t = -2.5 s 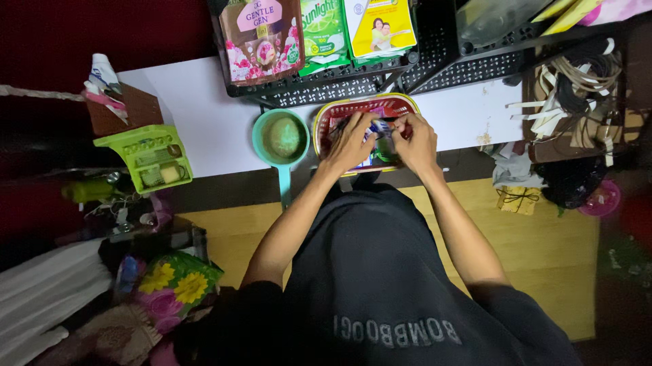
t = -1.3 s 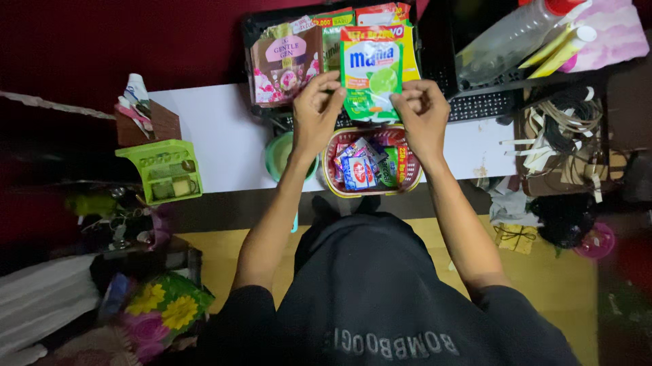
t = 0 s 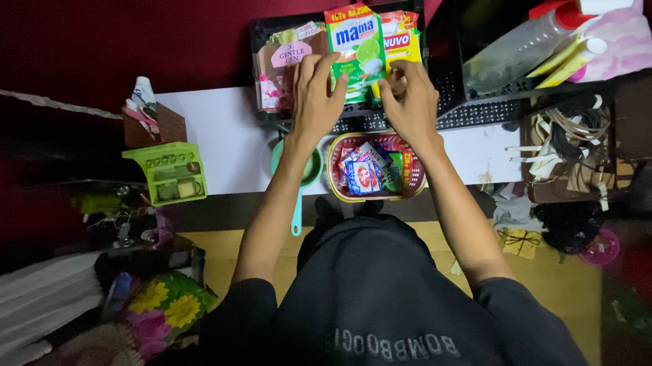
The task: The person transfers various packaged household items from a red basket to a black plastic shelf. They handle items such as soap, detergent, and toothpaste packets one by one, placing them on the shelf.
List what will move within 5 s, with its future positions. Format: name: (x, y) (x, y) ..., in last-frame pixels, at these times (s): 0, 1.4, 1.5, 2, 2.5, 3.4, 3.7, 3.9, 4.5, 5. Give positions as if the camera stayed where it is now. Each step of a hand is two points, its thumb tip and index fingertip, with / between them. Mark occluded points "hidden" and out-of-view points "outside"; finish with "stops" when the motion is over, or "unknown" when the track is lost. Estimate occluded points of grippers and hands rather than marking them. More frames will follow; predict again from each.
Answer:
green Mama lime dish soap pouch: (356, 49) (368, 91) stops
Mama Charcoal dish soap pouch: (398, 171) (399, 173) (399, 172) (408, 176) (409, 155) (391, 43) (386, 37) (385, 37) (392, 36) (411, 72)
left hand: (344, 77)/(337, 54) (370, 179)/(373, 165) (372, 178)/(375, 164) (397, 168)/(401, 159) (389, 154)/(386, 154) (368, 67)/(359, 40) (371, 62)/(360, 40) (371, 62)/(359, 42) (374, 70)/(366, 45) (391, 149)/(393, 139)
right hand: (382, 81)/(393, 66) (406, 175)/(422, 154) (409, 173)/(417, 163) (421, 174)/(423, 169) (431, 169)/(436, 168) (419, 74)/(435, 45) (405, 66)/(423, 39) (401, 73)/(414, 51) (409, 74)/(421, 51) (417, 139)/(420, 134)

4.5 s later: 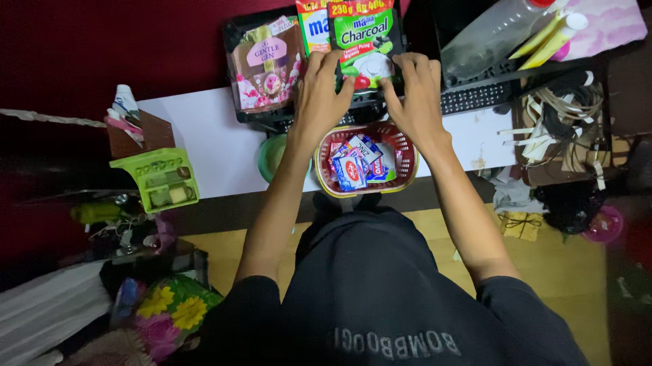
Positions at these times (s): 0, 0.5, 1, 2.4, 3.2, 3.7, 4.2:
Mama Charcoal dish soap pouch: (365, 44) (398, 76) stops
green Nuvo soap pouch: (385, 166) (392, 168) (397, 170) (409, 171) (376, 99) (337, 54) (327, 49)
left hand: (350, 79)/(339, 54) (374, 157)/(375, 147) (377, 188)/(381, 177) (395, 167)/(398, 155) (345, 119)/(340, 106) (318, 80)/(311, 56) (314, 77)/(301, 55)
right hand: (385, 80)/(395, 57) (400, 144)/(402, 140) (399, 180)/(407, 162) (428, 171)/(432, 166) (404, 125)/(409, 106) (369, 69)/(374, 52) (351, 76)/(356, 57)

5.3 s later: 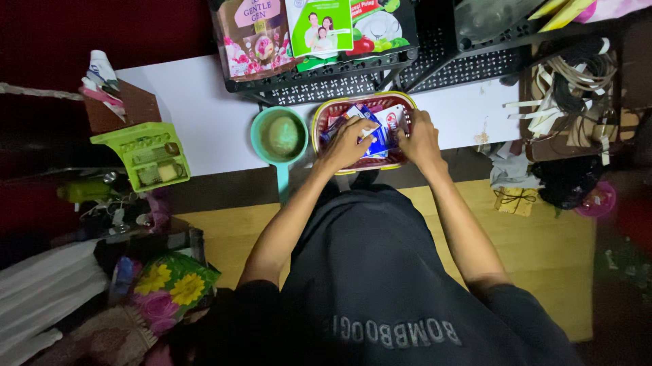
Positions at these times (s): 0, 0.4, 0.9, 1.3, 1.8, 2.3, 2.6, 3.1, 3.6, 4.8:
blue Nuvo soap pouch: (383, 129) (384, 135) (383, 140) (387, 130) (386, 99) (362, 7) outside outside outside (373, 9)
blue Lifebuoy sachet strip: (332, 130) (332, 130) (332, 130) (332, 130) (332, 130) (332, 130) (332, 130) (332, 130) (332, 130) (349, 137)
left hand: (373, 138)/(376, 127) (365, 144)/(371, 133) (369, 137)/(371, 114) (371, 127)/(371, 121) (359, 108)/(357, 106) (337, 33)/(326, 6) outside (335, 6)/outside (340, 11)/outside (338, 135)/(340, 116)
right hand: (400, 131)/(410, 113) (400, 137)/(408, 124) (401, 133)/(403, 129) (404, 124)/(409, 114) (401, 116)/(411, 98) (395, 32)/(402, 18) outside (369, 6)/outside (380, 23)/outside (356, 151)/(363, 134)

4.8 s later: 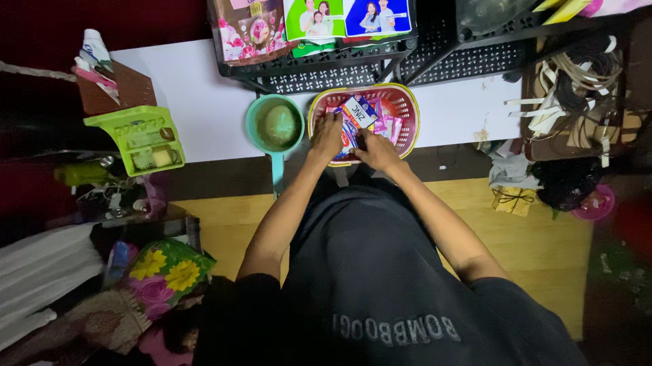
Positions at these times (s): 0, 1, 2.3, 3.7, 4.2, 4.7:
blue Lifebuoy sachet strip: (346, 137) (351, 135) (346, 121) outside (230, 10) (231, 1)
left hand: (336, 134)/(338, 115) (340, 134)/(346, 116) (331, 124)/(330, 112) (216, 7)/outside (207, 5)/outside (227, 34)/(216, 7)
right hand: (353, 152)/(360, 135) (368, 144)/(372, 134) (365, 118)/(382, 126) outside (250, 17)/outside (253, 32)/outside

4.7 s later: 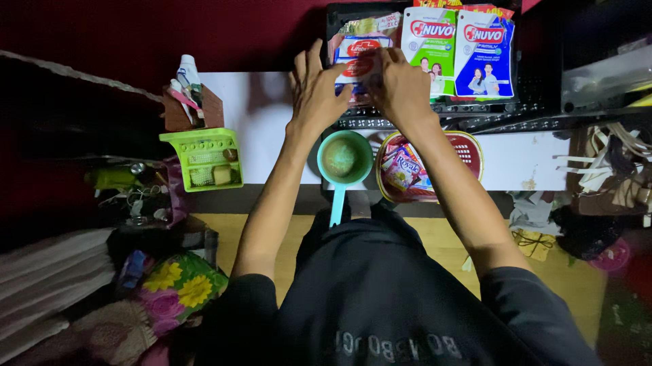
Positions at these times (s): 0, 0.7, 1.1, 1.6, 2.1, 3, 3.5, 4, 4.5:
blue Lifebuoy sachet strip: (360, 63) (369, 63) (385, 78) stops
pink Royale sachet: (403, 168) (403, 168) (407, 173) (409, 178) (413, 175) (417, 152) (366, 85) (357, 71) (358, 74)
left hand: (348, 90)/(344, 66) (360, 88)/(360, 63) (420, 178)/(428, 165) (403, 181)/(403, 161) (406, 183)/(401, 161) (399, 153)/(394, 142) (347, 105)/(345, 75) (343, 92)/(336, 62) (351, 93)/(346, 71)
right hand: (371, 90)/(383, 47) (386, 92)/(395, 69) (432, 164)/(433, 151) (420, 191)/(425, 184) (421, 188)/(427, 186) (436, 167)/(445, 160) (389, 98)/(398, 93) (376, 82)/(385, 79) (379, 92)/(390, 76)

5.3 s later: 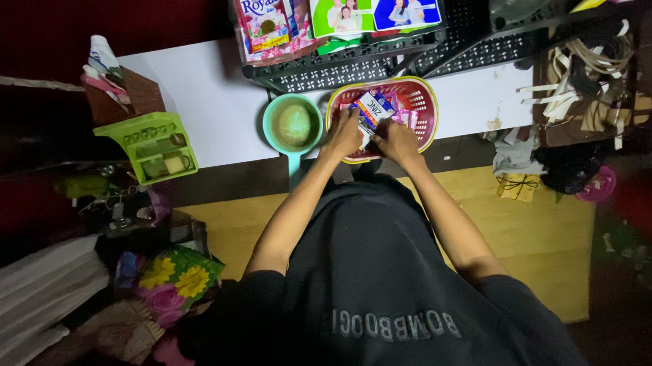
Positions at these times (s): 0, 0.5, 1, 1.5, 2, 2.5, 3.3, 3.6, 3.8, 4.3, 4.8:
white and black Lifebuoy sachet: (364, 137) (368, 140) (373, 131) (372, 120) (373, 119) (372, 120) (359, 112) (332, 119) (319, 108) (286, 37) (261, 15)
left hand: (357, 134)/(355, 112) (357, 135)/(355, 110) (356, 124)/(357, 114) (356, 112)/(352, 105) (355, 110)/(353, 104) (353, 111)/(349, 108) (338, 102)/(335, 97) (328, 89)/(329, 78) (317, 81)/(314, 61) (270, 61)/(261, 48) (239, 25)/(227, 1)
right hand: (373, 139)/(384, 128) (375, 138)/(383, 135) (387, 129)/(391, 124) (396, 115)/(394, 120) (397, 108)/(393, 118) (399, 111)/(396, 117) (401, 102)/(387, 100) (352, 101)/(349, 93) (334, 91)/(338, 88) (313, 52)/(318, 34) (288, 9)/(297, 9)

